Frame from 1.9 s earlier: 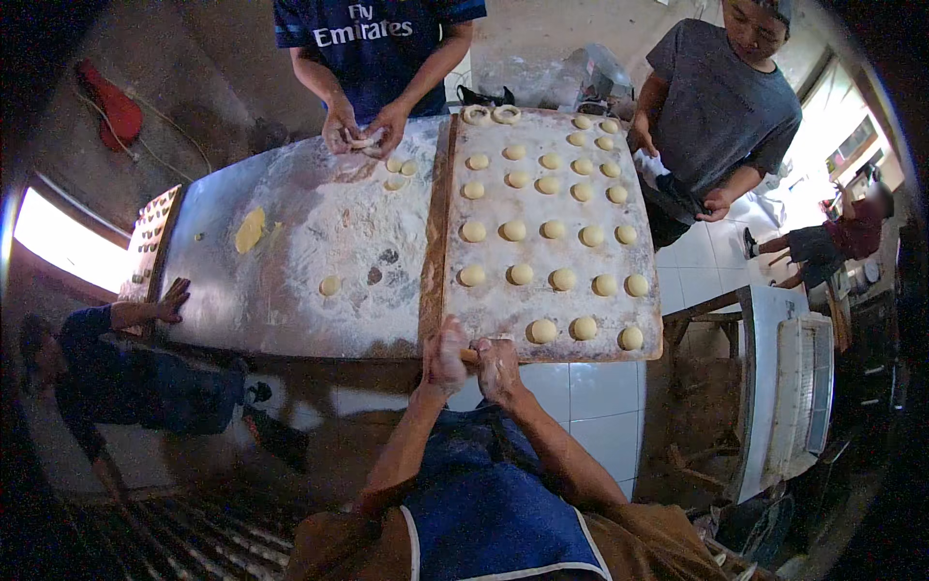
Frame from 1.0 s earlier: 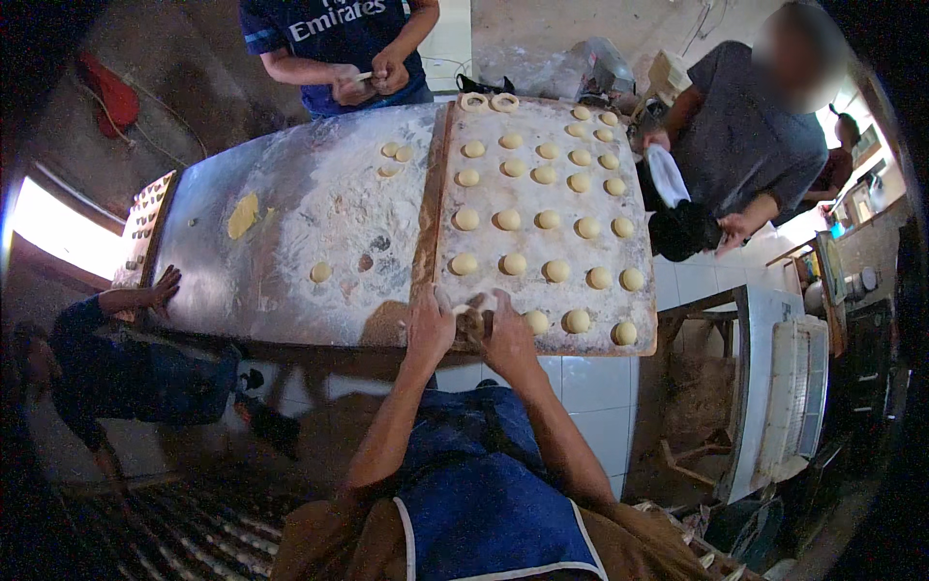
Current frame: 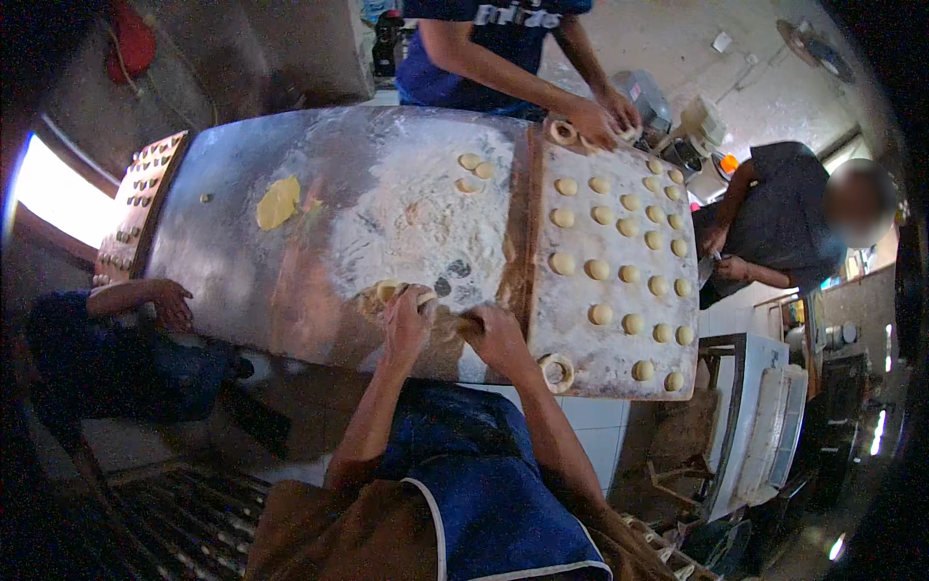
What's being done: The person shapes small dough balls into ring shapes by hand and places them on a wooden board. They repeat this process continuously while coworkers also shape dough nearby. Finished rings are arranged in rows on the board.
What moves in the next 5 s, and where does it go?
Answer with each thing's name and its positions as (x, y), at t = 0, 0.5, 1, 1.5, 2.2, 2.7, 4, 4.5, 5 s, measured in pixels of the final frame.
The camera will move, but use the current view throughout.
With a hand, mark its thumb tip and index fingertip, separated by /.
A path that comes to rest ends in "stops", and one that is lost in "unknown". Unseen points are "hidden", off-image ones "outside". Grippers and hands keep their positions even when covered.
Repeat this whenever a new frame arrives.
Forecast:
dough piece: (467, 322) (454, 307) (460, 302) (511, 317) (551, 348) (560, 323) stops
dough piece: (599, 314) (599, 314) (599, 314) (599, 314) (599, 314) (600, 315) (437, 283) (450, 292) (495, 317)
left hand: (434, 305)/(426, 290) (450, 309)/(450, 301) (448, 297)/(444, 284) (501, 292)/(502, 303) (523, 317)/(534, 334) (540, 298)/(528, 291) (434, 282)/(435, 281) (429, 287)/(430, 278) (476, 288)/(484, 304)
right hand: (466, 327)/(469, 318) (458, 316)/(470, 294) (495, 284)/(482, 306) (529, 297)/(508, 318) (568, 346)/(557, 349) (591, 327)/(601, 309) (444, 290)/(462, 266) (491, 268)/(467, 287) (504, 296)/(496, 315)

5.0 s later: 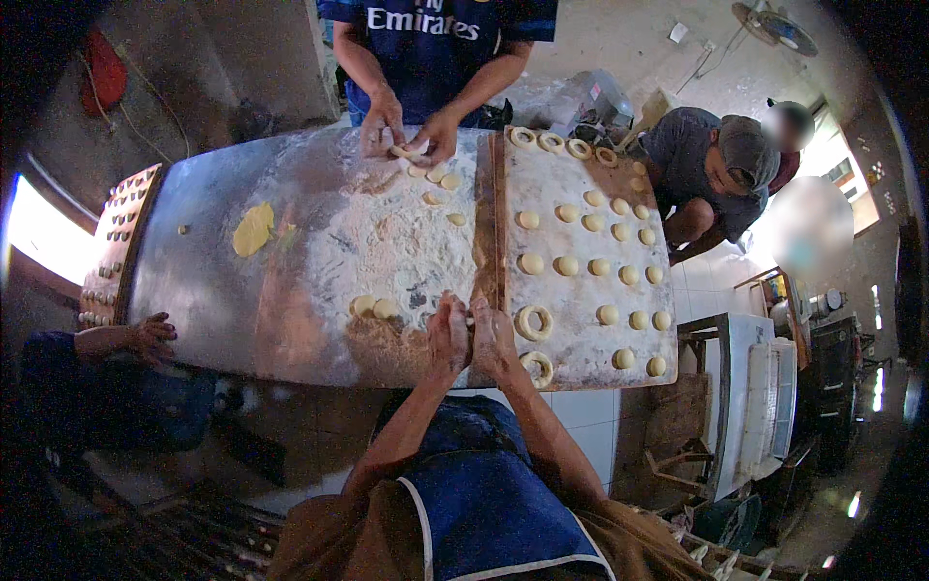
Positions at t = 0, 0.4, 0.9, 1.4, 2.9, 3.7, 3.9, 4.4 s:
dough piece: (469, 322) (496, 348) (536, 366) (559, 376) (580, 374) stops
dough piece: (607, 314) (607, 314) (607, 314) (607, 314) (405, 335) (398, 334) stops
dough piece: (623, 357) (623, 357) (623, 357) (623, 357) (464, 344) (427, 328) (439, 335) (462, 324)
left hand: (448, 296)/(457, 311) (464, 316)/(475, 329) (513, 332)/(523, 330) (544, 335)/(556, 348) (417, 334)/(409, 320) (424, 324)/(423, 312) (425, 344)/(425, 315) (433, 298)/(441, 309)
right hand: (476, 301)/(470, 321) (506, 340)/(496, 344) (550, 355)/(535, 362) (560, 380)/(562, 381) (465, 352)/(465, 339) (426, 338)/(437, 305) (455, 307)/(448, 305) (485, 301)/(464, 321)

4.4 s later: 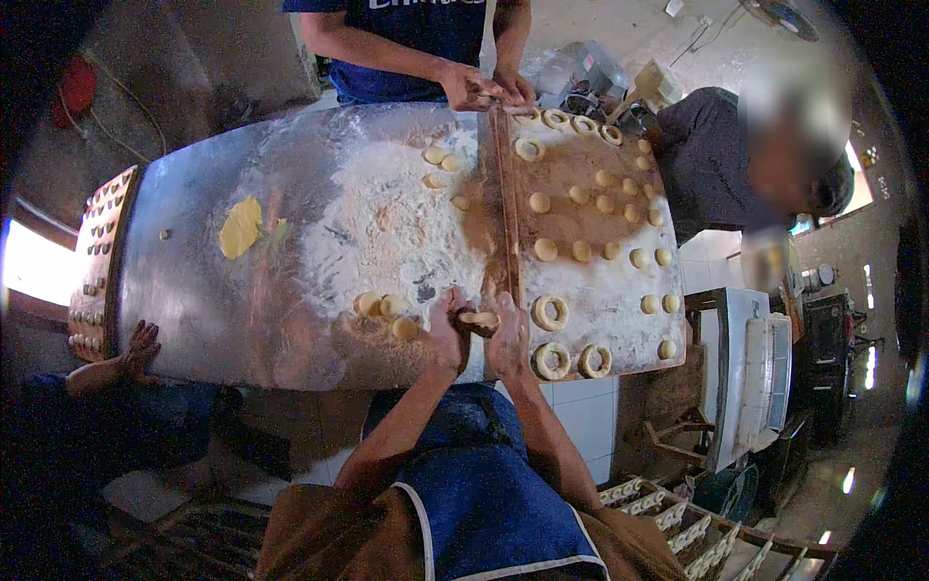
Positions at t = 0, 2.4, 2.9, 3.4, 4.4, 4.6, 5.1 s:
dough piece: (406, 328) (396, 345) (408, 329) stops
dough piece: (478, 318) (591, 313) stops
dough piece: (649, 304) (444, 287) (404, 294) (410, 306) (495, 344) (520, 353) (594, 367)
left hand: (446, 292)/(455, 303) (408, 330)/(400, 328) (402, 306)/(396, 297) (403, 301)/(403, 284) (472, 313)/(484, 321) (497, 328)/(509, 332) (586, 343)/(581, 347)
right hand: (501, 293)/(478, 314) (450, 291)/(454, 275) (414, 297)/(424, 283) (415, 316)/(423, 268) (511, 322)/(491, 327) (539, 332)/(513, 350) (599, 359)/(574, 360)

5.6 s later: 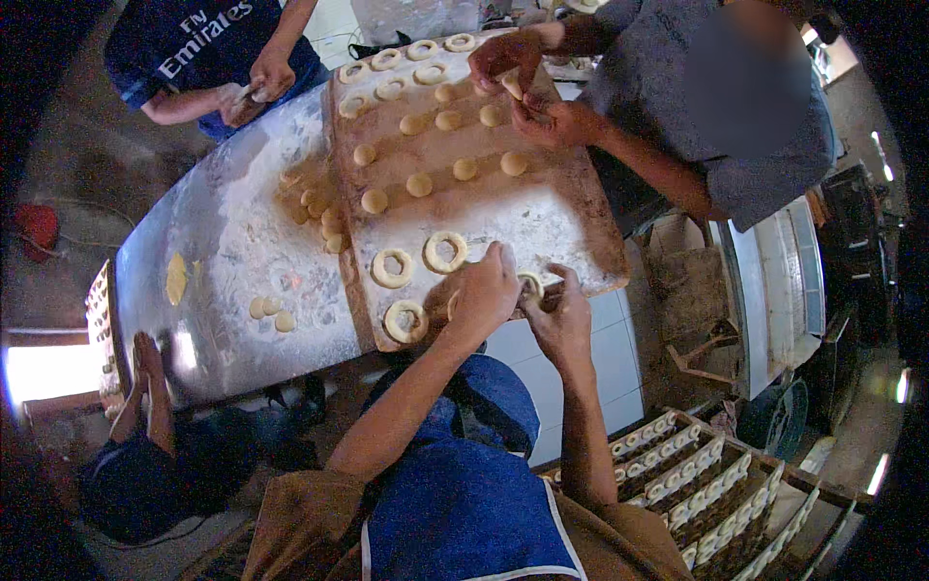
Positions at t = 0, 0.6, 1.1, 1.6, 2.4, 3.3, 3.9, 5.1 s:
dough piece: (285, 321) (285, 321) (304, 310) (288, 319) (331, 303) (463, 307) (512, 292) (498, 237)
left hand: (505, 273)/(497, 264) (378, 304)/(372, 291) (302, 322)/(295, 306) (284, 323)/(285, 313) (302, 285)/(313, 289) (419, 270)/(438, 267) (490, 255)/(494, 271) (282, 311)/(274, 300)
right hand: (528, 301)/(549, 275) (537, 296)/(562, 270) (316, 321)/(318, 299) (288, 326)/(292, 285) (335, 278)/(334, 290) (456, 288)/(461, 310) (510, 279)/(505, 290) (366, 312)/(353, 291)

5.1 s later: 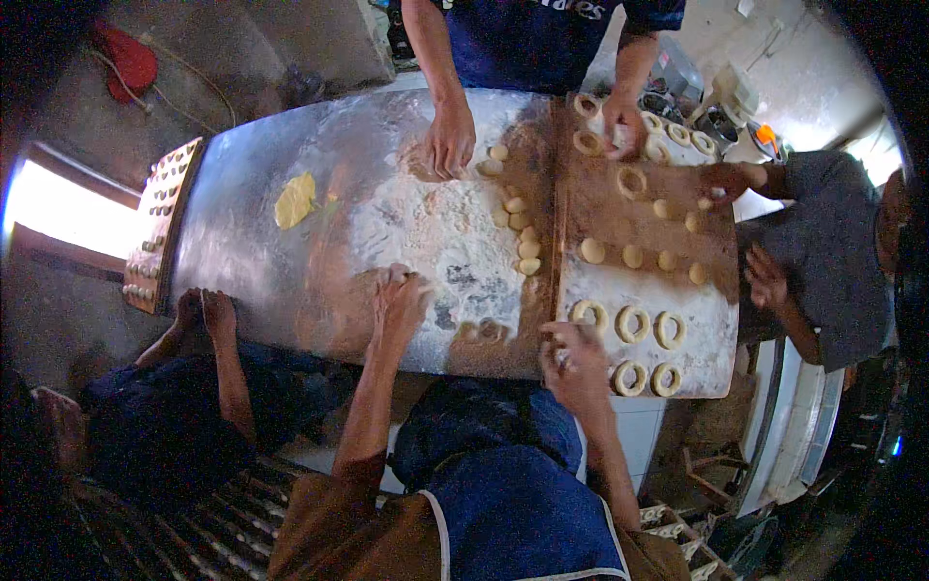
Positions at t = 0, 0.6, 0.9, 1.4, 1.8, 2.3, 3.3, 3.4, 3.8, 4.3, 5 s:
dough piece: (421, 286) (449, 310) (460, 314) (496, 329) (541, 324) (600, 353) (677, 387) (683, 393) (695, 377) stops
dough piece: (408, 282) (408, 282) (408, 282) (408, 282) (408, 282) (408, 282) (408, 282) (408, 282) (408, 282) (408, 282) (452, 294)
left hand: (427, 298)/(422, 282) (442, 311)/(451, 304) (452, 316)/(456, 311) (490, 345)/(492, 310) (526, 299)/(531, 303) (592, 318)/(595, 332) (686, 354)/(679, 370) (689, 358)/(675, 367) (696, 360)/(690, 345) (511, 292)/(500, 284) (437, 295)/(440, 283)
right hand: (553, 349)/(554, 327) (450, 326)/(464, 302) (459, 322)/(475, 299) (518, 303)/(508, 315) (567, 307)/(543, 318) (613, 351)/(594, 360) (690, 384)/(669, 391) (697, 389)/(680, 391) (693, 401)/(716, 383) (678, 405)/(704, 381) (453, 307)/(461, 290)

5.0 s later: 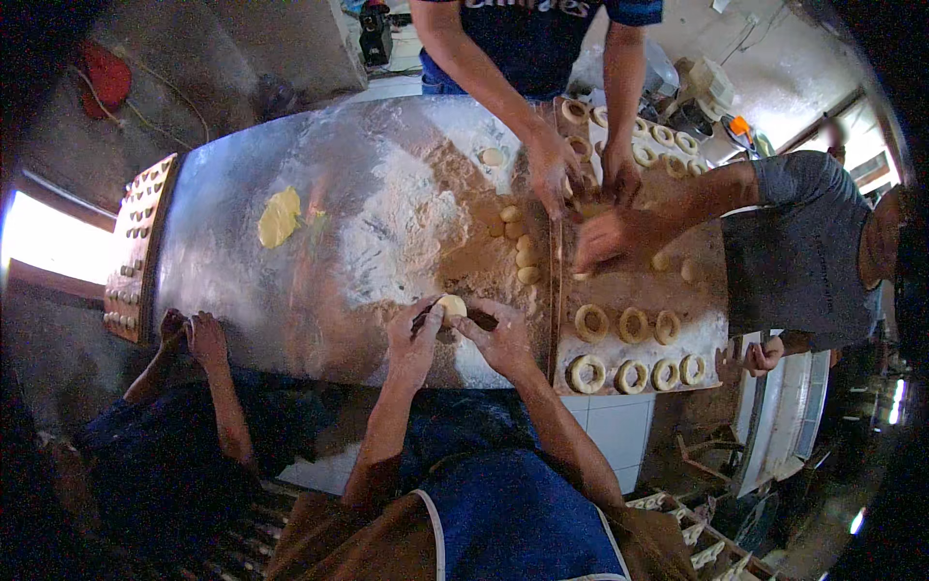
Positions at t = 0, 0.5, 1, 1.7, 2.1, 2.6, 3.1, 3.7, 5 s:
dough piece: (450, 308) (445, 317) (460, 324) (549, 337) (616, 354) (665, 387) (720, 371) stops
left hand: (437, 311)/(439, 299) (437, 317)/(436, 310) (442, 320)/(447, 304) (537, 308)/(545, 301) (621, 330)/(617, 341) (689, 358)/(682, 368) (724, 349)/(713, 342) (669, 325)/(667, 307) (475, 320)/(475, 312)
right hand: (455, 322)/(460, 303) (440, 328)/(460, 286) (487, 299)/(481, 315) (568, 346)/(559, 340) (635, 355)/(606, 351) (655, 397)/(659, 392) (722, 372)/(723, 369) (713, 375)/(729, 370) (482, 322)/(497, 296)

